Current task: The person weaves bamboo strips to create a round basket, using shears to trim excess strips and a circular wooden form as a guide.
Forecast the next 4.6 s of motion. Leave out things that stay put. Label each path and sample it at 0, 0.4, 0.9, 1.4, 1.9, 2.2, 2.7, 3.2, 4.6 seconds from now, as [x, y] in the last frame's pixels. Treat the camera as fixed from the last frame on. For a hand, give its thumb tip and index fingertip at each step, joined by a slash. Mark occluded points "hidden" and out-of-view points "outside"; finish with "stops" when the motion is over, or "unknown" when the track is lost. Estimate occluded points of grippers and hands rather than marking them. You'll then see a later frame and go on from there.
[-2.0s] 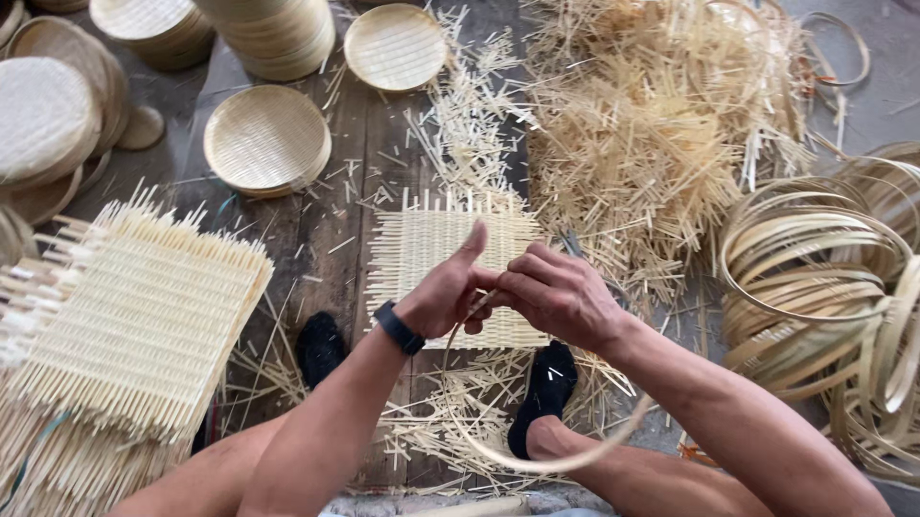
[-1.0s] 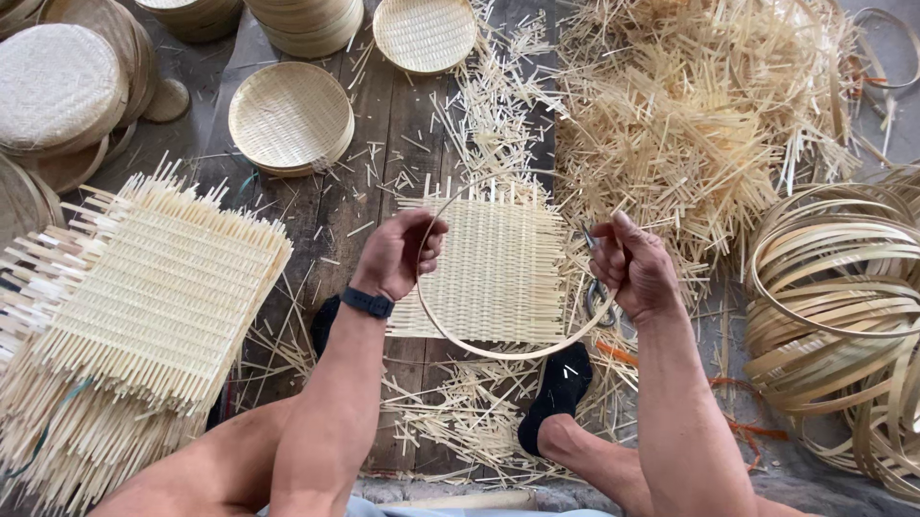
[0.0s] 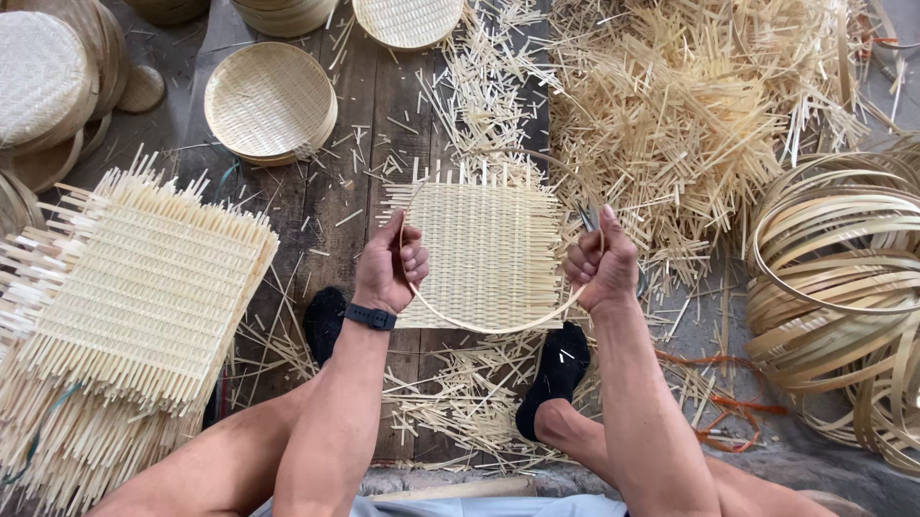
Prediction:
thin bamboo hoop: [499, 244] [486, 221] [477, 227] [457, 264] [457, 262] [459, 265] [457, 268] [459, 261] [458, 274]
woven bamboo mat: [476, 251] [476, 251] [476, 251] [476, 251] [476, 251] [476, 251] [476, 251] [456, 247] [458, 264]
left hand: [396, 210]/[410, 237] [385, 219]/[400, 252] [376, 227]/[392, 220] [391, 264]/[386, 260] [392, 264]/[385, 263] [393, 267]/[385, 264] [392, 268]/[384, 266] [453, 207]/[445, 191] [448, 213]/[451, 206]
right hand: [612, 207]/[597, 246] [602, 212]/[575, 243] [558, 225]/[556, 219] [521, 261]/[527, 249] [519, 259]/[527, 251] [520, 260]/[529, 254] [521, 267]/[528, 260] [423, 331]/[425, 275] [456, 339]/[453, 349]

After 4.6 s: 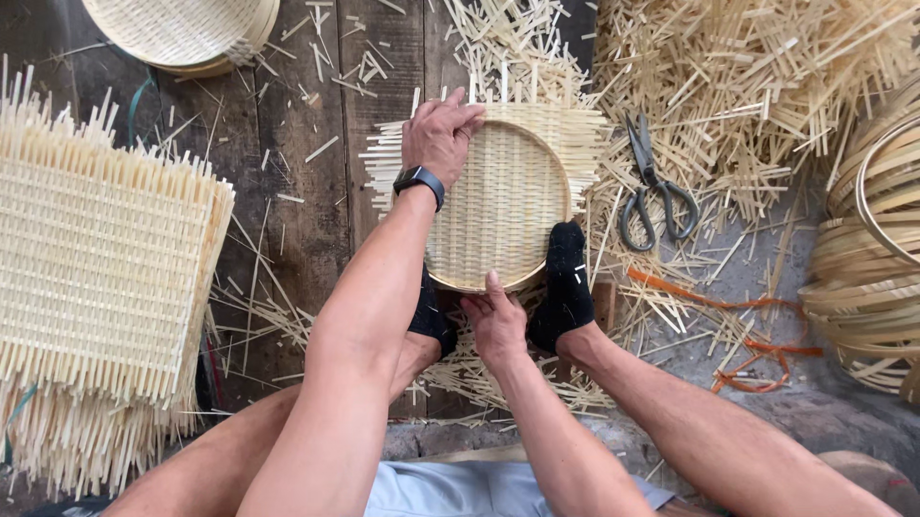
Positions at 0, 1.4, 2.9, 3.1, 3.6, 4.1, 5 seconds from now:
thin bamboo hoop: [489, 205] [488, 204] [489, 208] [483, 211] [489, 215] [573, 168] [516, 201]
woven bamboo mat: [492, 201] [493, 194] [490, 204] [483, 207] [490, 214] [605, 175] [528, 201]
metal shears: [650, 182] [650, 182] [650, 182] [650, 182] [650, 182] [650, 182] [641, 216]
left hand: [478, 123]/[482, 111] [480, 114]/[477, 112] [417, 91]/[414, 87] [399, 155]/[395, 172] [413, 144]/[410, 167] [565, 201]/[540, 186] [539, 245]/[531, 157]
right hand: [485, 283]/[481, 288] [447, 286]/[454, 238] [437, 117]/[444, 120] [412, 134]/[446, 146] [491, 91]/[494, 81] [764, 248]/[766, 253] [623, 257]/[629, 244]

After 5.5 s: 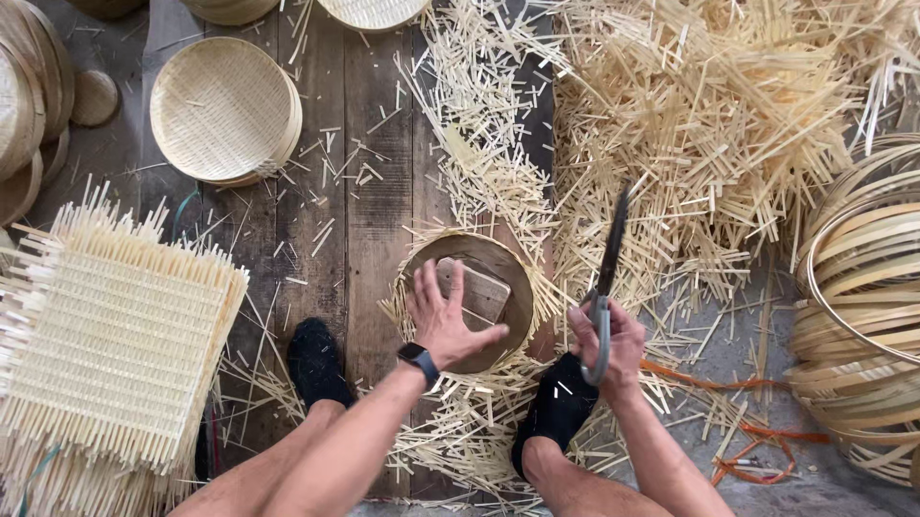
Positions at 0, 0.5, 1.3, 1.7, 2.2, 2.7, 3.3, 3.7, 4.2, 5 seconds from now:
round wooden form with block base: [470, 300] [461, 300] [464, 313] stops
metal shears: [602, 294] [561, 298] [542, 285] [540, 282] [549, 288] [540, 283] [541, 282] [542, 285] [538, 288] [531, 282]
left hand: [500, 344]/[465, 261] [479, 345]/[464, 263] [503, 350]/[485, 274] [497, 355]/[486, 276] [494, 346]/[451, 271] [477, 371]/[478, 282] [502, 329]/[452, 266] [493, 350]/[470, 279] [477, 366]/[485, 292] [507, 330]/[455, 268]
right hand: [572, 312]/[578, 316] [542, 321]/[556, 330] [559, 296]/[580, 286] [561, 293]/[578, 289] [555, 308]/[590, 291] [549, 302]/[580, 287] [549, 298]/[576, 289] [552, 299]/[576, 290] [553, 312]/[577, 283] [539, 287]/[568, 277]

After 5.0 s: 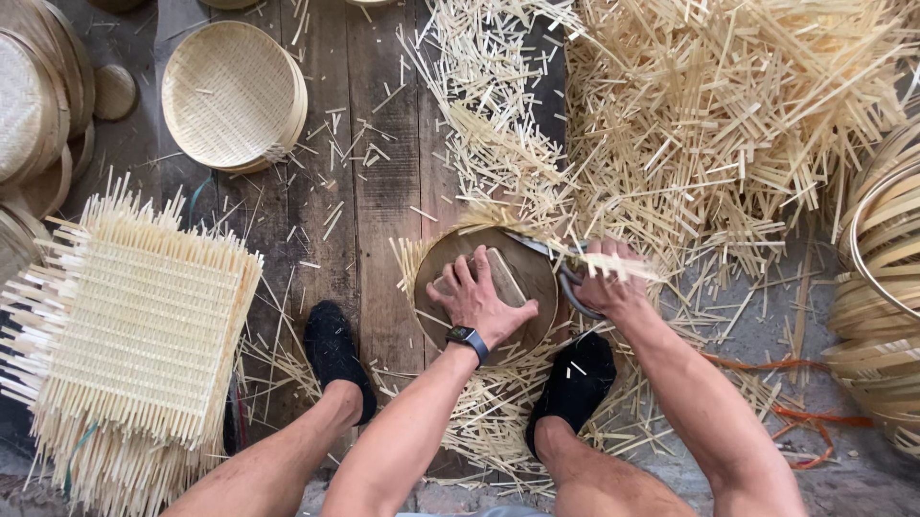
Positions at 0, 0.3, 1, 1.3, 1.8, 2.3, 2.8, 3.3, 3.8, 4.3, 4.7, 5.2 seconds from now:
round wooden form with block base: [487, 294] [488, 296] [483, 295] [497, 301] [493, 300] [494, 300] [486, 302] [487, 306] [481, 309] stops
metal shears: [561, 258] [569, 259] [571, 259] [565, 257] [564, 256] [576, 260] [572, 263] [567, 260] [574, 270] [558, 265] [601, 253] [682, 297]
left hand: [535, 308]/[480, 245] [529, 328]/[497, 251] [522, 332]/[491, 242] [523, 337]/[487, 249] [496, 350]/[511, 252] [525, 335]/[504, 255] [500, 351]/[515, 272] [486, 361]/[518, 293] [471, 363]/[518, 305] [470, 364]/[518, 306] [470, 362]/[517, 305] [479, 355]/[522, 295]
right hand: [569, 264]/[601, 253] [592, 271]/[610, 277] [588, 277]/[608, 270] [577, 283]/[602, 264] [580, 276]/[600, 269] [602, 277]/[615, 261] [588, 275]/[610, 265] [580, 273]/[605, 263] [598, 279]/[614, 276] [584, 276]/[599, 268] [618, 263]/[637, 267] [669, 312]/[683, 310]

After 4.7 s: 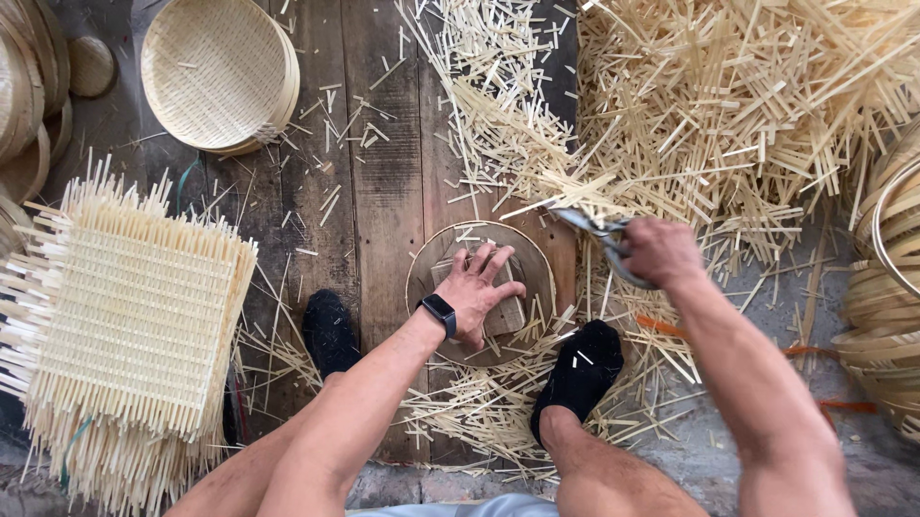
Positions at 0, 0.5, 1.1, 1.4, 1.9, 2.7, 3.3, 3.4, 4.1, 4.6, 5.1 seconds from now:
thin bamboo hoop: [480, 294] [480, 294] [485, 298] [485, 307] [483, 304] [483, 304] [486, 287] [488, 286] [482, 278] [528, 266] [491, 271]
woven bamboo mat: hidden hidden hidden hidden hidden hidden hidden hidden hidden [563, 317] [520, 326]
round wooden form with block base: [482, 294] [482, 294] [482, 294] [482, 294] [482, 294] [482, 294] [486, 284] [487, 281] [482, 268] [532, 263] [536, 291]
metal shears: [602, 236] [684, 279] [667, 220] [648, 238] stops
left hand: [471, 348]/[519, 290] [480, 341]/[523, 280] [492, 233]/[478, 211] [512, 233]/[503, 230] [504, 225]/[501, 222] [417, 268]/[407, 269] [431, 313]/[434, 315] [431, 307]/[436, 308] [448, 317]/[436, 299] [488, 274]/[475, 233] [428, 246]/[432, 222]
right hand: [620, 245]/[639, 249] [671, 294]/[684, 292] [654, 263]/[684, 249] [559, 284]/[567, 275] [547, 280]/[557, 282] [546, 304]/[564, 308] [553, 295]/[556, 300] [553, 293]/[556, 295] [533, 308]/[563, 280] [512, 280]/[575, 237] [550, 321]/[579, 260]

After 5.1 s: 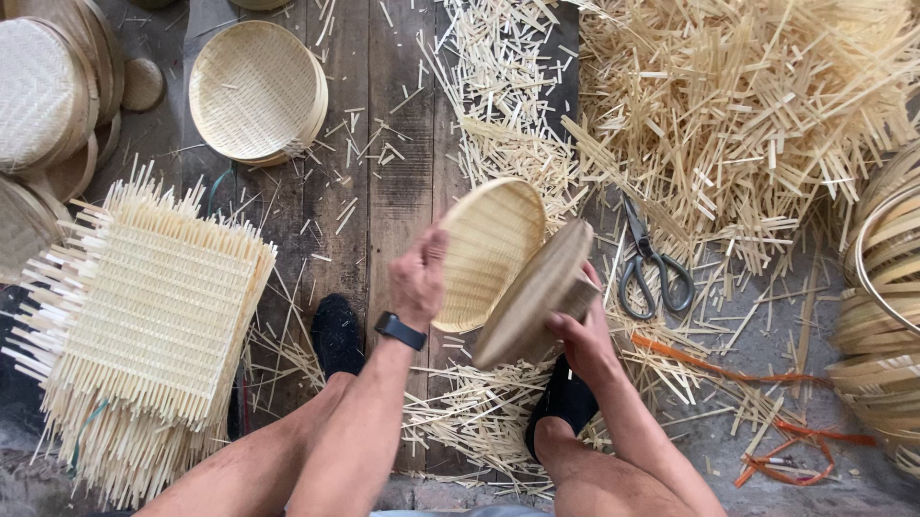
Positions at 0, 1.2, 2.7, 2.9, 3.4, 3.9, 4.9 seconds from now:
thin bamboo hoop: [486, 254] [398, 140] [336, 8] [336, 8] [336, 8] [336, 8] hidden
woven bamboo mat: [486, 254] [398, 140] [336, 8] [336, 8] [336, 8] [336, 8] hidden
round wooden form with block base: [538, 294] [554, 353] [513, 280] [497, 267] hidden hidden hidden
woven bamboo mat: [155, 302] [155, 302] [140, 304] [53, 231] [493, 278] [493, 278] [493, 266]
left hand: [435, 243]/[442, 224] [381, 202]/[392, 202] [196, 310]/[200, 319] [66, 251]/[76, 244] [493, 371]/[504, 342] [422, 284]/[415, 277] [465, 323]/[494, 289]
right hand: [549, 323]/[582, 269] [594, 360]/[575, 330] [590, 296]/[569, 286] [569, 293]/[554, 298] [565, 296]/[575, 281] [562, 290]/[579, 266] [566, 277]/[590, 257]

